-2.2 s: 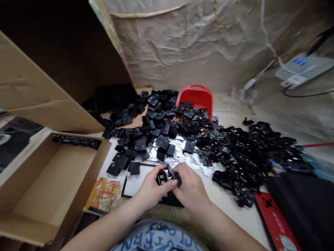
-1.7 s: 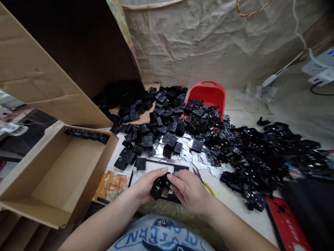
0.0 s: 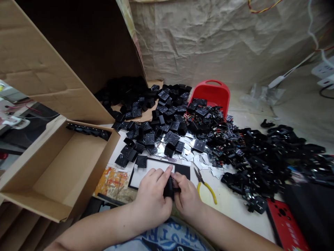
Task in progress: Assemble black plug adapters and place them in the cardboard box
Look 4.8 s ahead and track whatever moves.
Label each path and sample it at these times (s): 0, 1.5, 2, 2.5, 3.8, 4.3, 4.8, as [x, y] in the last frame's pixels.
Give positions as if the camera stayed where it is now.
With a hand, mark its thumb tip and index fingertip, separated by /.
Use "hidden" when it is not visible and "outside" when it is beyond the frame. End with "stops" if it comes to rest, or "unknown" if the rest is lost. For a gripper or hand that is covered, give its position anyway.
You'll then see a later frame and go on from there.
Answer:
black adapter housing: [169, 188] [97, 152] [102, 146] [96, 136] [104, 140] stops
small silver metal plate: hidden hidden hidden hidden [174, 162] [165, 168] [164, 168]
left hand: [164, 194]/[174, 166] [103, 154]/[100, 148] [108, 140]/[106, 144] [107, 135]/[104, 138] [163, 171]/[163, 157] [161, 175]/[163, 157] [160, 174]/[163, 160]

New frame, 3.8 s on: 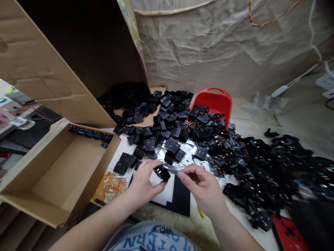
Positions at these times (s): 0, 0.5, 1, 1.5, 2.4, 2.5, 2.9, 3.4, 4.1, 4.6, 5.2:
black adapter housing: [162, 173] [159, 176] [159, 177] [160, 180] [161, 171] [161, 173] [152, 184] [153, 184] [153, 189] [159, 184] [162, 186]
small silver metal plate: [174, 172] [164, 178] [163, 177] hidden hidden hidden hidden hidden hidden hidden hidden
small circuit board: hidden hidden hidden hidden [183, 154] [172, 166] [163, 178] [166, 180] [164, 183] [179, 194] [172, 182]
left hand: [163, 180]/[163, 165] [160, 184]/[163, 166] [160, 183]/[163, 169] [162, 184]/[166, 172] [170, 172]/[170, 168] [170, 171]/[169, 166] [162, 181]/[160, 177] [166, 188]/[165, 184] [167, 189]/[168, 185] [163, 197]/[165, 176] [162, 196]/[169, 175]
right hand: [180, 173]/[180, 176] [171, 180]/[169, 182] [167, 180]/[163, 184] [163, 181]/[166, 171] [187, 160]/[187, 160] [175, 174]/[174, 169] [175, 210]/[169, 206] [174, 187]/[175, 186] [172, 186]/[165, 179] [178, 194]/[181, 193] [178, 179]/[179, 186]

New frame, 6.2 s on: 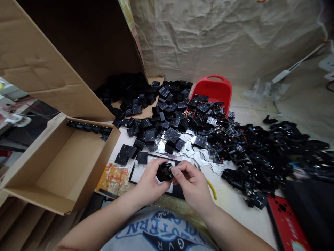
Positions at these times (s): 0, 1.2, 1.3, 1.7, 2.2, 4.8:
black adapter housing: [163, 173] [176, 167] [177, 170] [169, 170] [166, 170] hidden
small circuit board: [168, 170] [176, 167] [177, 170] [172, 170] [166, 170] hidden
black plug cap with prongs: hidden hidden hidden [178, 164] [181, 170] hidden
left hand: [166, 179]/[168, 162] [180, 173]/[181, 160] [180, 174]/[181, 161] [178, 169]/[178, 165] [174, 184]/[173, 164] [112, 120]/[109, 120]
right hand: [174, 168]/[174, 176] [223, 170]/[215, 164] [232, 173]/[223, 169] [183, 163]/[179, 163] [183, 166]/[174, 161] [175, 169]/[173, 165]

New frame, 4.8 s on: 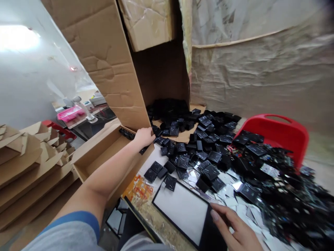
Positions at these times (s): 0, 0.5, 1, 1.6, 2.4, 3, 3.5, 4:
black adapter housing: hidden hidden [189, 180] [194, 199] [193, 200] [199, 212] [196, 202] [196, 203]
small silver metal plate: hidden hidden [242, 201] [206, 203] [198, 202] hidden hidden hidden
left hand: [153, 135]/[150, 134] [168, 135]/[163, 130] [186, 188]/[192, 170] [193, 210]/[200, 190] [191, 210]/[201, 192] [196, 213]/[208, 204] [193, 212]/[201, 195] [196, 213]/[205, 198]
right hand: [212, 212]/[208, 205] [245, 205]/[242, 209] [242, 200]/[238, 201] [212, 211]/[207, 212] [198, 203]/[202, 210] [200, 207]/[206, 210] [202, 203]/[203, 208] [198, 202]/[205, 208]

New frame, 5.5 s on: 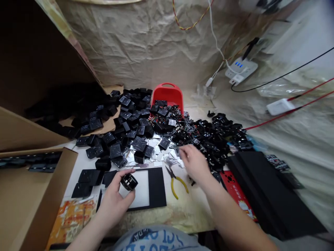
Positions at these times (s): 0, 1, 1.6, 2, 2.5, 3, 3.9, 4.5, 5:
black adapter housing: [129, 182] [113, 190] [118, 203] [114, 196] [116, 201] [114, 199] [119, 197] [116, 195] [127, 194]
small circuit board: [178, 149] [124, 178] [126, 183] [125, 185] [130, 189] [127, 184] [134, 189] [145, 190] [132, 185]
black and white foam pad sheet: [140, 190] [140, 190] [135, 194] [115, 215] stops
left hand: [131, 188]/[131, 171] [123, 185]/[125, 180] [125, 185]/[125, 186] [124, 191]/[124, 185] [132, 199]/[131, 193] [126, 193]/[127, 188] [130, 198]/[132, 184] [127, 199]/[117, 193] [131, 202]/[132, 183]
right hand: [180, 151]/[176, 151] [145, 172]/[145, 177] [156, 207]/[152, 210] [143, 204]/[146, 201] [133, 195]/[134, 193] [138, 190]/[141, 181] [136, 186]/[140, 186] [146, 186]/[151, 189] [136, 180]/[142, 184]

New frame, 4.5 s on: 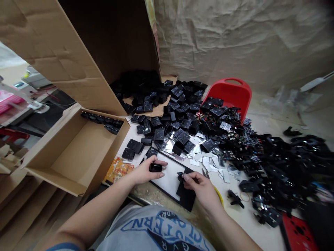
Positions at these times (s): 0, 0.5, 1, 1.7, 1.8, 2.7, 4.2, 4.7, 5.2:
black adapter housing: [156, 168] [167, 172] [168, 171] [178, 183] [184, 182] [172, 171] [162, 181] [82, 128] [96, 129]
small circuit board: [181, 177] [178, 166] [174, 168] hidden hidden hidden hidden hidden hidden
black plug cap with prongs: [235, 199] [235, 199] [235, 199] [235, 199] [235, 199] [179, 161] [170, 178] hidden hidden
left hand: [165, 175]/[156, 167] [169, 179]/[174, 164] [170, 177]/[172, 164] [173, 185]/[184, 176] [179, 185]/[188, 176] [180, 165]/[183, 162] [164, 193]/[168, 175] [91, 123]/[87, 123] [117, 140]/[117, 134]
right hand: [184, 174]/[186, 179] [184, 163]/[185, 170] [181, 165]/[181, 172] [179, 181]/[173, 166] [186, 180]/[179, 166] [188, 165]/[186, 157] [170, 178]/[161, 172] unknown

